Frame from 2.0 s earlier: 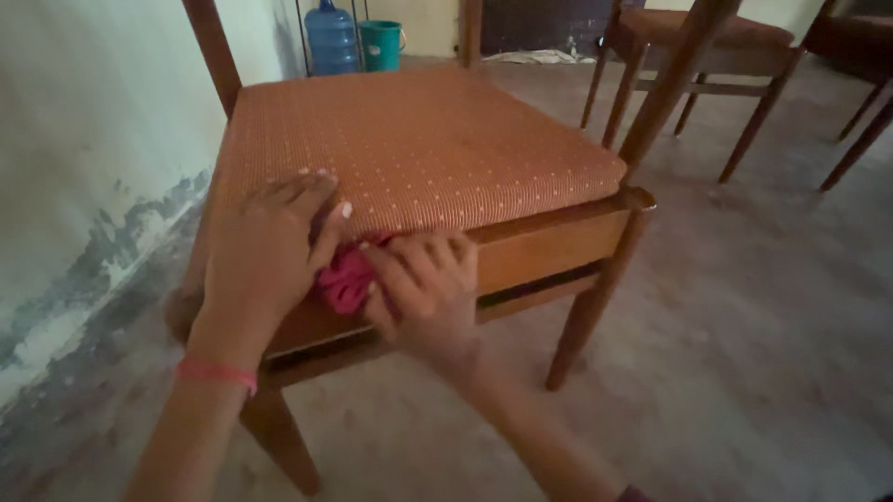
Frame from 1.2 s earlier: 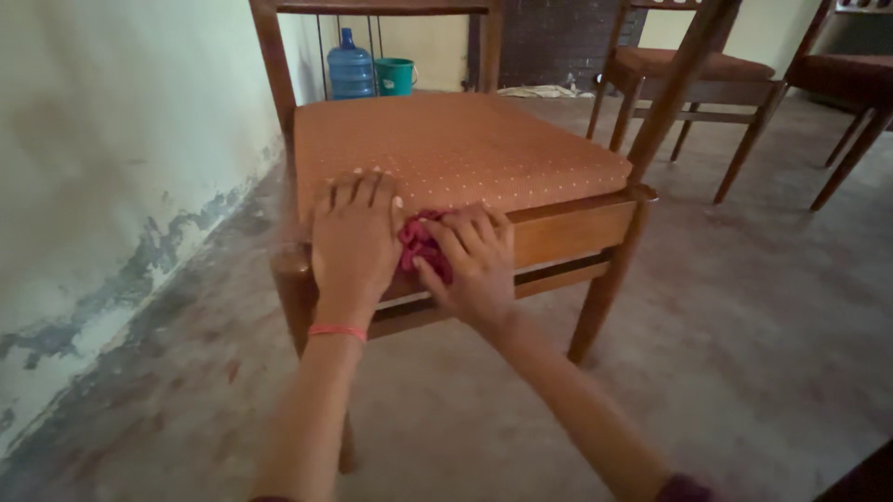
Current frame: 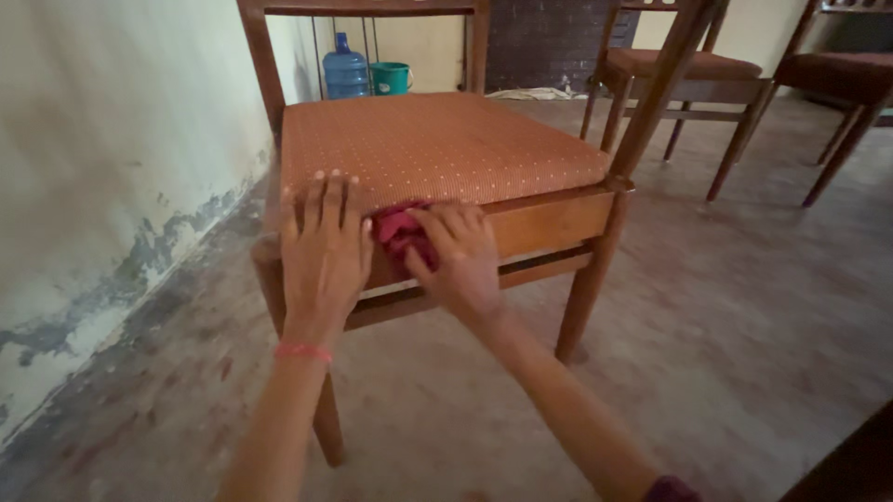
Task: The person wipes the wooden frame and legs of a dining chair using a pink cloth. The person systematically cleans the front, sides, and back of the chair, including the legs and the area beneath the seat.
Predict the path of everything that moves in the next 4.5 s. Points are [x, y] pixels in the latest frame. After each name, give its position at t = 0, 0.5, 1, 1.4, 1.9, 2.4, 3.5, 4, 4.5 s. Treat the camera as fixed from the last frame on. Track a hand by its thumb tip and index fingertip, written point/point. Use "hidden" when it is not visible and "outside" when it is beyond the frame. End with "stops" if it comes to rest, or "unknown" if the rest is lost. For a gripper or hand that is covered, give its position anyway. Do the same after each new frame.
pink cloth: [403, 234] [376, 241] [307, 257] [294, 257] [327, 246] [448, 223] [445, 227] [298, 245] [424, 229]
wooden dining chair with orange cushion: [435, 184] [421, 191] [417, 198] stops
left hand: [366, 220]/[350, 180] [283, 227]/[286, 210] [254, 239]/[268, 212] [252, 248]/[266, 216] [255, 243]/[271, 218] [252, 241]/[259, 209] [254, 247]/[266, 217] [258, 243]/[271, 220] [261, 249]/[273, 223]
right hand: [412, 248]/[417, 212] [386, 244]/[393, 218] [330, 275]/[304, 240] [312, 270]/[308, 234] [360, 268]/[346, 229] [462, 229]/[460, 210] [458, 228]/[458, 217] [312, 271]/[302, 237] [439, 234]/[435, 210]

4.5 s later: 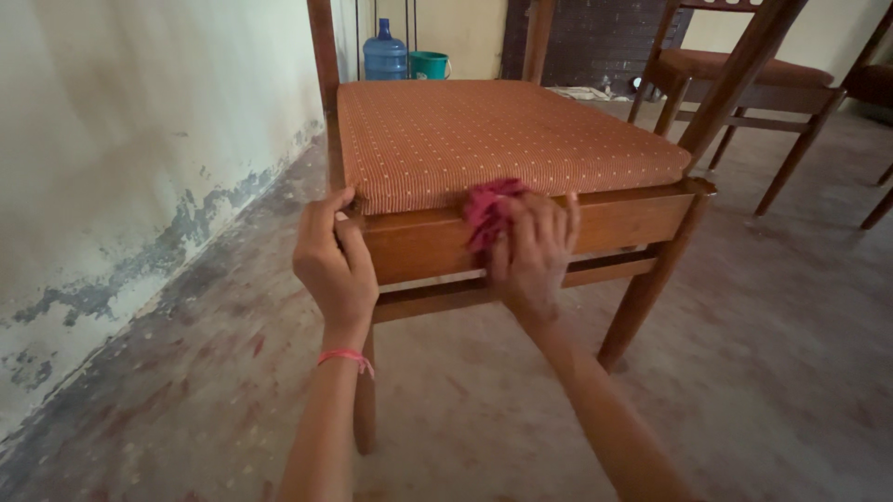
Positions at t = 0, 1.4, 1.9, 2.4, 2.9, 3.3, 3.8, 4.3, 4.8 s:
pink cloth: [491, 212] [536, 202] [668, 193] [645, 245] [585, 270] [463, 294] [513, 287] [612, 270] [516, 285]
left hand: [336, 217]/[349, 192] [521, 257]/[507, 210] [518, 255]/[508, 207] [505, 278]/[501, 234] [442, 338]/[437, 294] [426, 335]/[416, 294] [415, 337]/[413, 297] [475, 322]/[481, 278] [493, 333]/[494, 285]
right hand: [506, 218]/[505, 193] [542, 232]/[551, 197] [663, 212]/[691, 181] [619, 267]/[651, 240] [587, 283]/[596, 253] [467, 313]/[473, 295] [526, 318]/[526, 272] [616, 302]/[630, 252] [537, 308]/[532, 276]

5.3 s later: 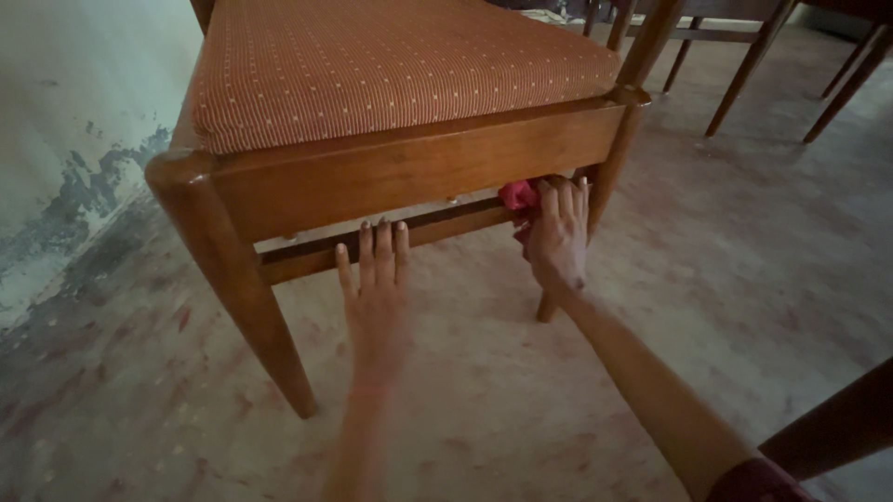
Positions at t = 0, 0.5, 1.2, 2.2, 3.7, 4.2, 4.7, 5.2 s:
pink cloth: [522, 202] [407, 224] [471, 205] [393, 220] [259, 267] [132, 162] [219, 200] [228, 291]
wooden dining chair with orange cushion: [398, 103] [398, 103] [398, 103] [400, 97] [393, 79] [401, 84] [401, 82] [404, 90]
left hand: [391, 276]/[399, 222] [399, 268]/[393, 227] [384, 278]/[396, 222] [282, 282]/[196, 264] [283, 285]/[205, 258] [266, 278]/[253, 260] [230, 286]/[269, 249] [174, 354]/[134, 319]
right hand: [535, 211]/[539, 179] [427, 245]/[420, 211] [497, 224]/[492, 188] [436, 246]/[419, 206] [303, 298]/[265, 262] [192, 237]/[144, 166] [227, 250]/[229, 194] [267, 334]/[232, 310]

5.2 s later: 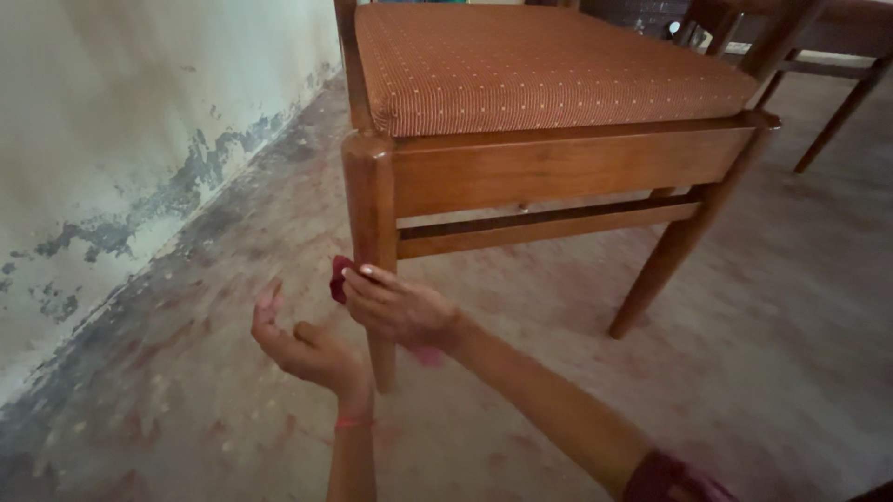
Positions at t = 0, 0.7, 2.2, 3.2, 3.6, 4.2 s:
pink cloth: [345, 280] [347, 138] [387, 326] [360, 271] [366, 305] [364, 375]
left hand: [303, 330]/[277, 295] [396, 292]/[380, 282] [384, 332]/[370, 310] [375, 301]/[348, 257] [378, 322]/[345, 298] [380, 376]/[365, 357]
right hand: [374, 323]/[347, 297] [353, 196]/[368, 123] [398, 344]/[405, 333] [382, 312]/[397, 280] [383, 341]/[384, 314] [396, 363]/[370, 373]

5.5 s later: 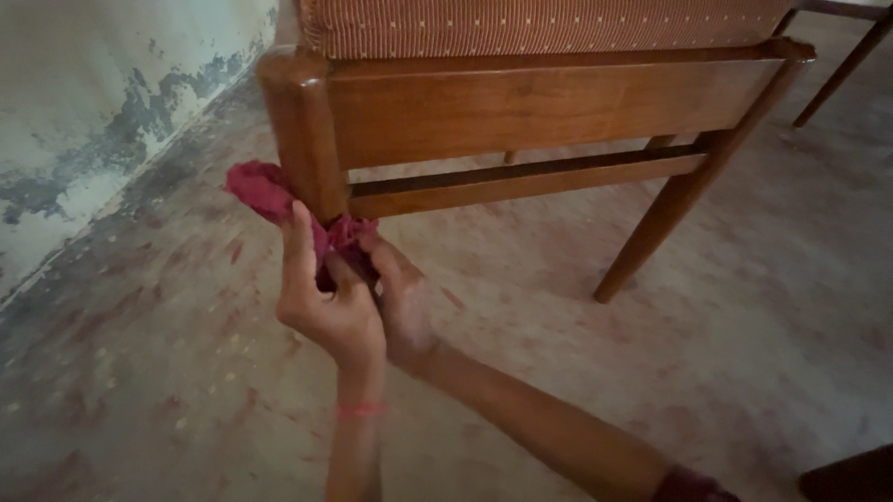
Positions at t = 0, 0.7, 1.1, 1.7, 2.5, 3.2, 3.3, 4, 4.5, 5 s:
pink cloth: [314, 224] [330, 293] [342, 335] [339, 332] [352, 198] [686, 88] [700, 95] [686, 140] [711, 142] [693, 144]
wooden dining chair with orange cushion: [527, 53] [527, 53] [527, 53] [527, 53] [527, 53] [527, 53] [527, 53] [546, 33] [526, 13] outside
left hand: [326, 256]/[297, 204] [344, 305]/[297, 286] [362, 330]/[320, 310] [345, 325]/[315, 304] [362, 226]/[324, 185] [618, 166]/[628, 42] [559, 155]/[632, 55] [594, 118]/[616, 69] [549, 165]/[596, 61] [426, 167]/[455, 50]
right hand: [346, 279]/[358, 239] [353, 318]/[356, 285] [373, 322]/[357, 324] [363, 338]/[360, 328] [386, 229]/[387, 192] [720, 80]/[721, 55] [733, 85]/[737, 63] [701, 137]/[725, 129] [731, 144]/[755, 121] [716, 141]/[751, 100]

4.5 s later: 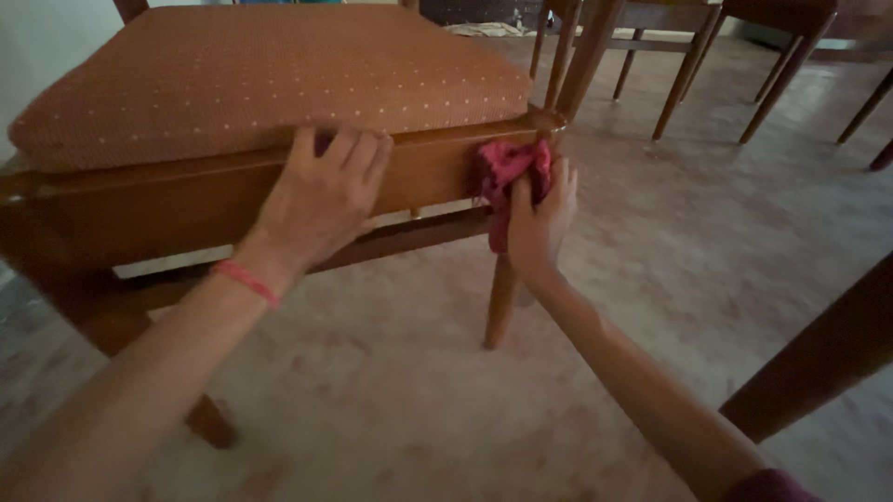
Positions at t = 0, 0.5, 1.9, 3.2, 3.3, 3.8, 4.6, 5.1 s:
pink cloth: [511, 179] [455, 197] [452, 241] [456, 201] [455, 231] [459, 285] [441, 294] [462, 313]
wooden dining chair with orange cushion: [286, 112] [225, 112] [218, 119] stops
left hand: [371, 222]/[377, 134] [248, 247]/[241, 145] [411, 208]/[427, 145] [427, 210]/[417, 152] [430, 214]/[416, 153] [439, 224]/[427, 174] [408, 315]/[378, 284] [481, 296]/[433, 280]
right hand: [525, 178]/[538, 157] [476, 190]/[482, 158] [449, 280]/[425, 260] [442, 226]/[478, 175] [433, 259]/[467, 210] [447, 299]/[478, 255] [435, 294]/[471, 258] [439, 362]/[447, 330]

